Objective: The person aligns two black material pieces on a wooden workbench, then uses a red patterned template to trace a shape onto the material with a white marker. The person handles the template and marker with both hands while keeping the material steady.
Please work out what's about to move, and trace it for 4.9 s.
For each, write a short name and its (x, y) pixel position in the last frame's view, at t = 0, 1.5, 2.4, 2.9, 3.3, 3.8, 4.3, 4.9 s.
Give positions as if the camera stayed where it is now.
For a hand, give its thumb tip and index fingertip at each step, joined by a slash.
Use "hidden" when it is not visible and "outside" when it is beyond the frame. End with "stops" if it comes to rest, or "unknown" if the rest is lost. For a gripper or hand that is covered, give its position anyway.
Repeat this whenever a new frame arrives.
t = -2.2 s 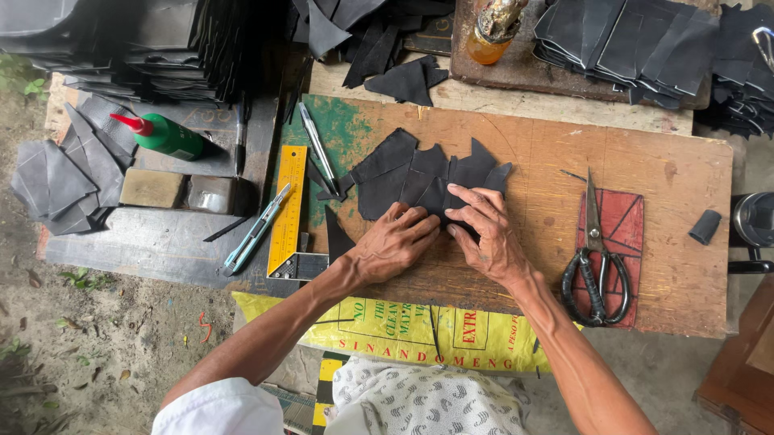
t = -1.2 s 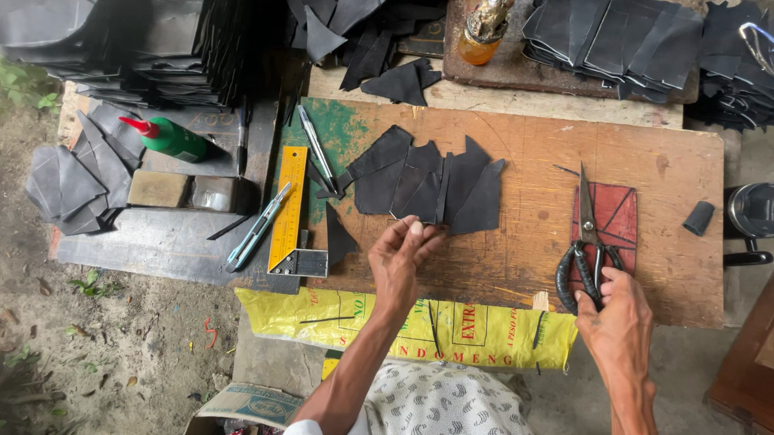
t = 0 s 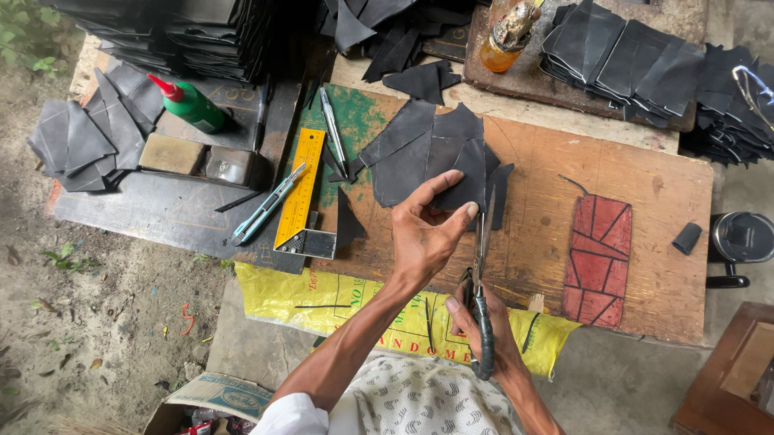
black-handled scissors: (478, 290) (482, 290) (606, 252) stops
larger black leather patchwork piece: (429, 153) (440, 152) (392, 154) (403, 165) (416, 167) stops
smaller black leather patchwork piece: (497, 187) (497, 187) (497, 187) (497, 187) (487, 158) stops
left hand: (474, 207)/(459, 173) (483, 204)/(469, 172) (426, 196)/(420, 167) (419, 210)/(408, 179) (431, 211)/(421, 185) stops
right hand: (449, 301)/(458, 307) (460, 305)/(462, 315) (578, 271)/(615, 266) (477, 199)/(473, 183) (458, 200)/(461, 175) (451, 207)/(456, 176) (442, 210)/(459, 172) (444, 210)/(462, 185)

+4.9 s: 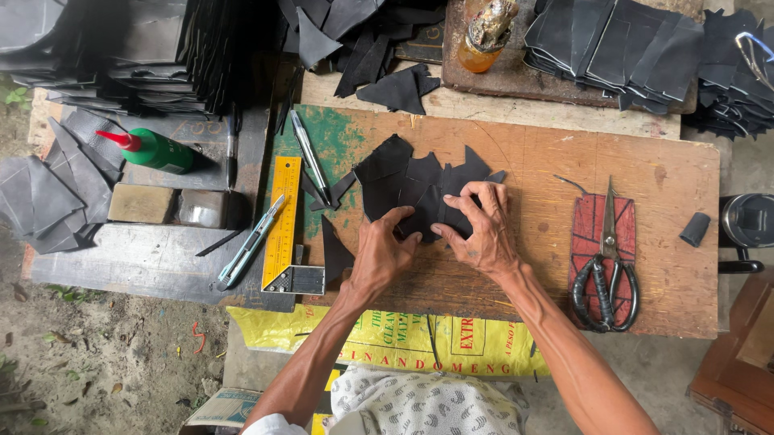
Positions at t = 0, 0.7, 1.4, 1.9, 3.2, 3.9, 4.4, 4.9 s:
black-handled scissors: (608, 256) (608, 256) (608, 256) (608, 256) (608, 256) (648, 274) (661, 264) (650, 261)
red patterned template: (603, 257) (603, 257) (603, 257) (603, 257) (603, 257) (601, 264) (606, 271) (438, 260)
smaller black leather patchwork piece: (469, 176) (460, 193) (460, 193) (461, 190) (474, 185) stops
left hand: (417, 237)/(408, 207) (415, 241)/(407, 211) (417, 242)/(408, 211) (418, 238)/(409, 207) (420, 248)/(429, 228) (591, 245)/(580, 211) (596, 242)/(587, 207) (390, 260)/(378, 227)
right hand: (432, 231)/(449, 202) (436, 222)/(451, 203) (438, 224)/(451, 200) (442, 217)/(446, 193) (556, 236)/(560, 224) (619, 300)/(665, 283) (630, 297)/(668, 285) (517, 281)/(514, 250)

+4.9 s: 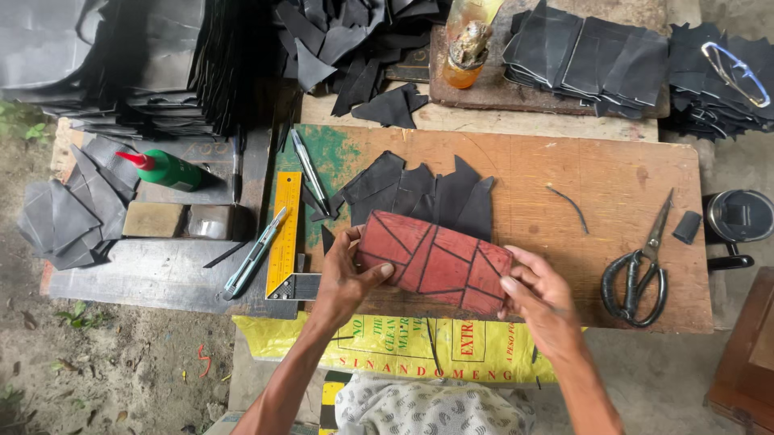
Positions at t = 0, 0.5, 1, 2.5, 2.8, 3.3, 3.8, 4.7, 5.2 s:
red patterned template: (435, 262) (419, 208) (418, 207) (416, 208) (418, 208) (418, 207) (420, 207) (418, 208) (411, 208)
left hand: (388, 262)/(375, 232) (369, 203)/(359, 199) (367, 204)/(349, 210) (362, 203)/(352, 199) (362, 203)/(350, 198) (365, 203)/(352, 196) (366, 205)/(353, 198) (363, 206)/(351, 198) (356, 198)/(341, 200)
right hand: (512, 279)/(509, 250) (480, 211)/(491, 197) (476, 217)/(482, 203) (479, 220)/(477, 209) (495, 215)/(481, 209) (482, 217)/(482, 208) (485, 220)/(482, 210) (468, 229)/(479, 213) (423, 228)/(418, 196)

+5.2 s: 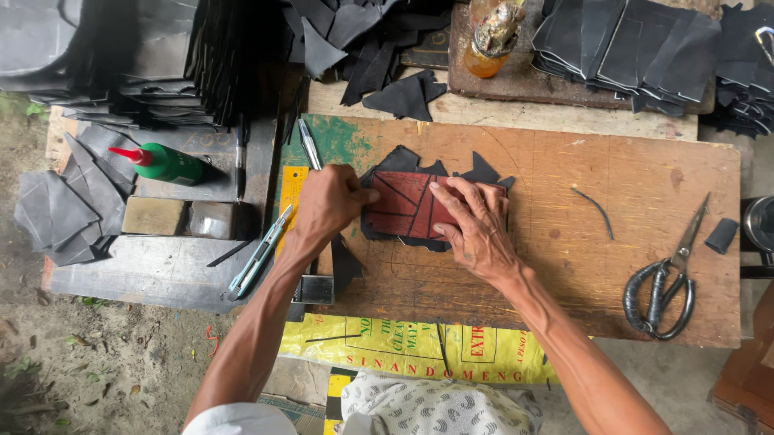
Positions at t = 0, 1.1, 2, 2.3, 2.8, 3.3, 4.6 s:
left hand: (370, 192)/(354, 194) (356, 199)/(351, 187) (360, 200)/(356, 187) (359, 198)/(355, 186) (356, 200)/(352, 188) (359, 199)/(357, 188) (372, 201)/(362, 195)
right hand: (440, 227)/(437, 193) (416, 234)/(419, 196) (417, 231)/(417, 194) (419, 229)/(421, 192) (423, 227)/(425, 191) (419, 229)/(421, 192) (422, 227)/(418, 186)

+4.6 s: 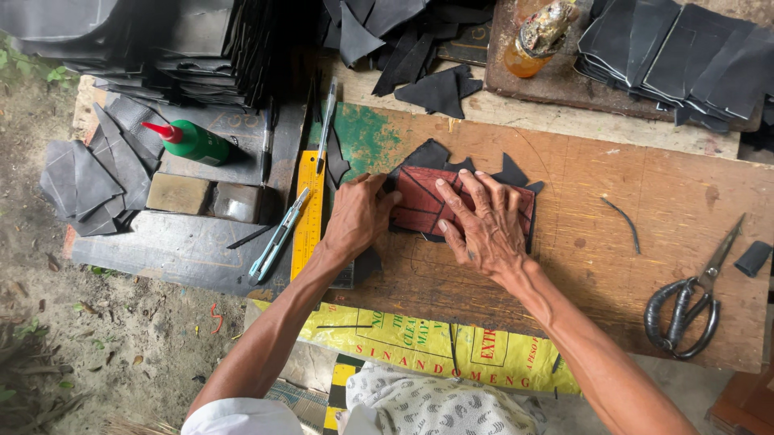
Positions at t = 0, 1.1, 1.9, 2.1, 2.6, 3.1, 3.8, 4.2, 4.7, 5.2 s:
left hand: (392, 195)/(382, 187) (445, 222)/(471, 204) (453, 222)/(484, 202) (457, 228)/(491, 202) (452, 227)/(494, 206) (463, 232)/(497, 207) (466, 237)/(491, 196) (463, 236)/(489, 196) (464, 230)/(489, 187) (462, 229)/(488, 195)
right hand: (441, 224)/(441, 183) (532, 237)/(549, 191) (526, 257)/(552, 192) (527, 256)/(554, 188) (527, 256)/(541, 189) (522, 258)/(530, 202) (517, 262)/(535, 181) (510, 256)/(533, 186) (493, 260)/(518, 203) (490, 257)/(514, 204)

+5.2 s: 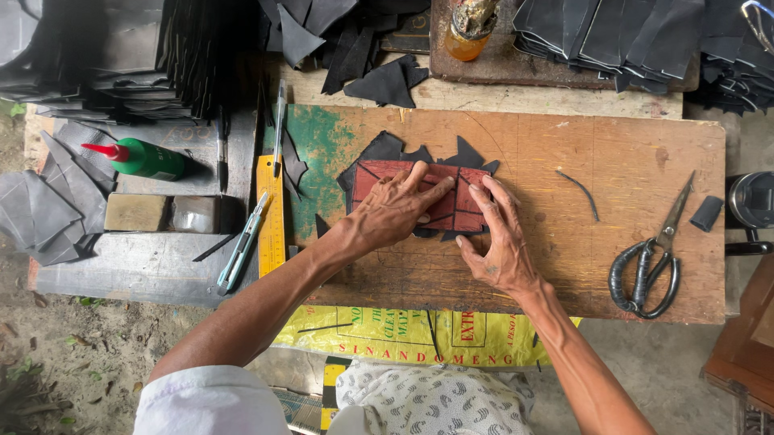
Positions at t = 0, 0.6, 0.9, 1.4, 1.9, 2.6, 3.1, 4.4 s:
left hand: (430, 217)/(451, 179) (426, 218)/(434, 165) (426, 215)/(435, 166) (428, 215)/(436, 166) (424, 212)/(451, 181) (417, 207)/(454, 184) (417, 207)/(455, 183) (366, 208)/(348, 159)
right hand: (459, 240)/(473, 184) (483, 161)/(486, 158) (481, 162)/(485, 160) (481, 163)/(484, 160) (510, 213)/(517, 173) (488, 238)/(503, 160) (460, 213)/(473, 172) (393, 223)/(401, 172)

